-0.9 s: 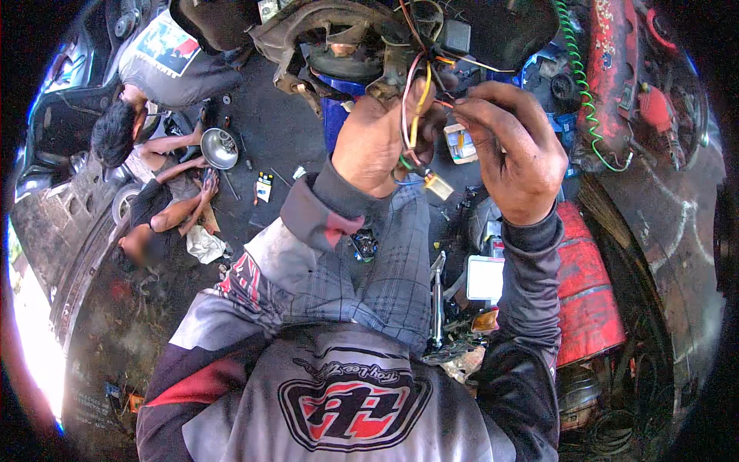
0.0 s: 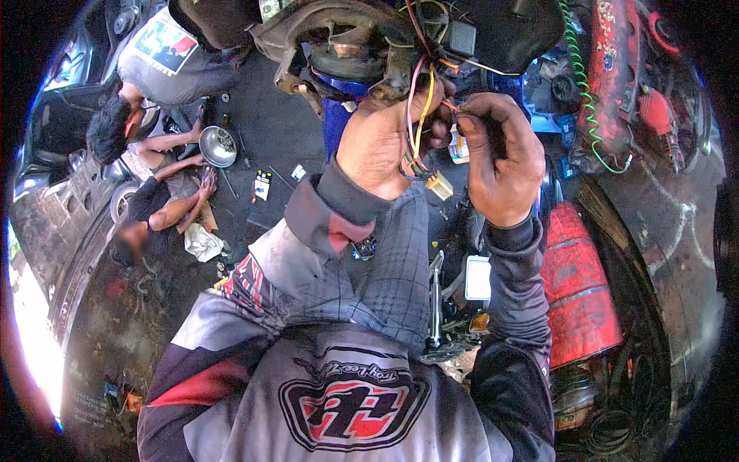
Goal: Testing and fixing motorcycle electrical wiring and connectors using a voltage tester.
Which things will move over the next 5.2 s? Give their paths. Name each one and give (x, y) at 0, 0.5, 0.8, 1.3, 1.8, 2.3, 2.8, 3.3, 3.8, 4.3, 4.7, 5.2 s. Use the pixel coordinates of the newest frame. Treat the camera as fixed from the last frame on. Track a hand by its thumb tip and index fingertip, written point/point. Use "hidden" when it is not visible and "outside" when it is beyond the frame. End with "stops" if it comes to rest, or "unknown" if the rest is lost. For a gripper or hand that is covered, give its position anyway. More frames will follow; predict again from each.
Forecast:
wiring harness with pink and yellow wires and cream connector: (423, 111) (417, 112) (416, 114) (411, 112) (386, 97) (381, 95) (387, 103) (398, 113) (400, 112) (398, 111) stops
left hand: (429, 89)/(443, 92) (434, 97)/(438, 88) (432, 100)/(432, 92) (433, 100)/(425, 93) (428, 86)/(430, 74) (410, 86)/(418, 84) (415, 92)/(420, 87) (428, 95)/(425, 100) (433, 104)/(429, 104) (428, 98)/(426, 100) stops
right hand: (464, 116)/(468, 107) (456, 112)/(461, 101) (455, 107)/(454, 104) (450, 107)/(452, 98) (451, 109)/(457, 85) (456, 104)/(440, 121) (452, 113)/(451, 100) (461, 127)/(466, 104) (455, 115)/(441, 128) (453, 124)/(452, 108) (452, 114)/(456, 106) (435, 119)/(440, 102)

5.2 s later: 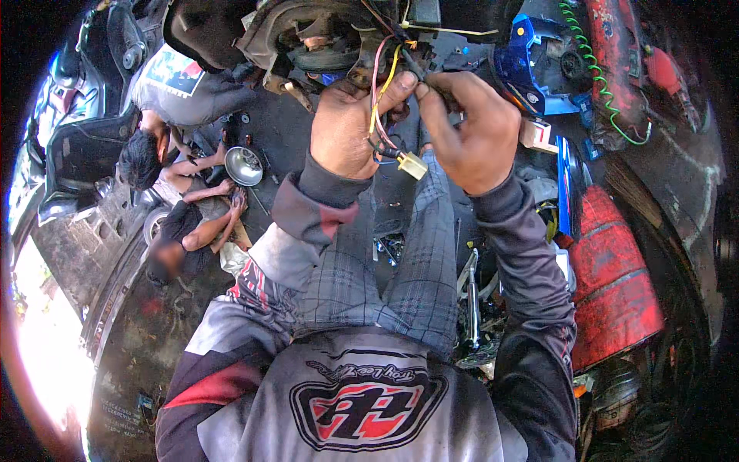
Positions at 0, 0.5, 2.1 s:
left hand: (409, 76)/(409, 78) (407, 75)/(410, 84) (398, 89)/(405, 93)
right hand: (427, 97)/(427, 79) (446, 97)/(440, 77) (414, 65)/(407, 72)

